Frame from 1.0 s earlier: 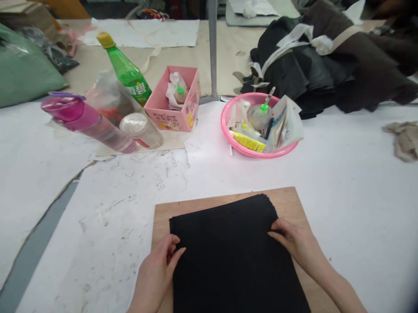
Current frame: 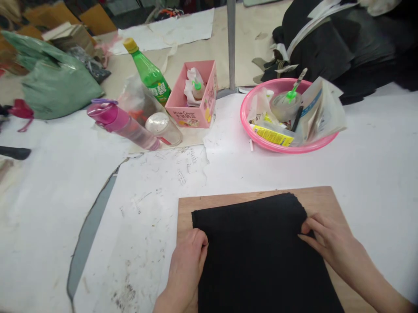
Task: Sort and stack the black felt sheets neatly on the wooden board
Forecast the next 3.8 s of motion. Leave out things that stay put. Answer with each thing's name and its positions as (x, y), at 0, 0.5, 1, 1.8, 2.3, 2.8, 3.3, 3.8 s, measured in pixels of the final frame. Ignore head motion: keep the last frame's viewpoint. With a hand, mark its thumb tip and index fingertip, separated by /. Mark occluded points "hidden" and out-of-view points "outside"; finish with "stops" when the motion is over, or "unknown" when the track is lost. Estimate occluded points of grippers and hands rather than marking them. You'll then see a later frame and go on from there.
black felt sheet: (258, 259) (258, 259) (258, 259) (258, 259) (258, 259) (254, 258) (255, 259) (256, 280)
left hand: (202, 244)/(206, 249) (202, 241)/(200, 235) (203, 237)/(200, 231) (203, 235)/(203, 229) (203, 235)/(204, 230) (203, 236)/(209, 229) (203, 236)/(209, 230) (202, 237)/(218, 227)
right hand: (301, 235)/(306, 235) (299, 236)/(300, 231) (298, 235)/(301, 228) (303, 232)/(300, 218) (267, 232)/(265, 228) (266, 232)/(263, 228) (266, 232)/(263, 232) (275, 244)/(266, 245)

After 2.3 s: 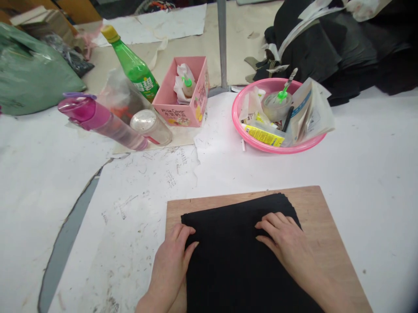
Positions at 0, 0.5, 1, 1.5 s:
black felt sheet: (245, 261) (244, 262) (245, 263) (245, 286)
left hand: (193, 240)/(194, 235) (193, 241)/(199, 234) (193, 241)/(199, 234) (192, 242)/(209, 231)
right hand: (259, 234)/(257, 230) (258, 234)/(255, 231) (258, 234)/(255, 234) (266, 247)/(258, 248)

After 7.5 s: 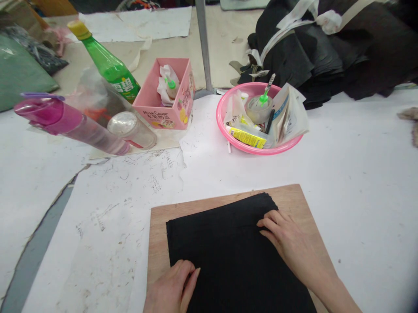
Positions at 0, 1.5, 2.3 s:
black felt sheet: (234, 263) (233, 275) (233, 283)
right hand: (263, 230)/(259, 229) (242, 231)/(243, 234) (249, 238)/(242, 239)

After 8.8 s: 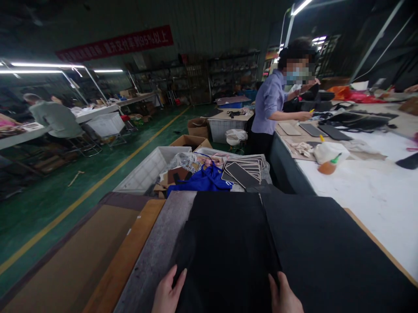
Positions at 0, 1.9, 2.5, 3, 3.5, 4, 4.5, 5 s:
black felt sheet: (229, 261) (232, 247) (231, 249) (224, 245) (226, 241) stops
left hand: (185, 270)/(184, 266) (184, 260)/(184, 261) (182, 264)/(182, 263) (182, 246)/(185, 246) (192, 220)/(193, 217) (192, 220)/(192, 219) stops

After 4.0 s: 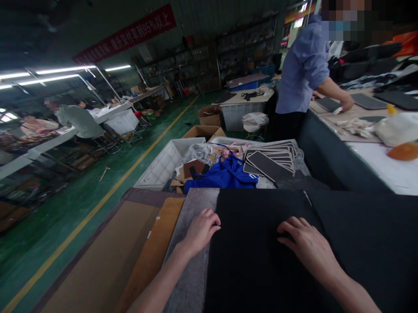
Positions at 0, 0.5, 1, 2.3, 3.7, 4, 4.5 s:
left hand: (219, 228)/(219, 227) (217, 228)/(221, 231) (217, 231)/(221, 230) (221, 248)/(216, 238) unknown
right hand: (282, 236)/(281, 233) (281, 237)/(280, 231) (280, 237)/(275, 231) (283, 239)/(278, 231) (291, 233)/(288, 224) (291, 232)/(287, 224) (295, 233)/(292, 229)

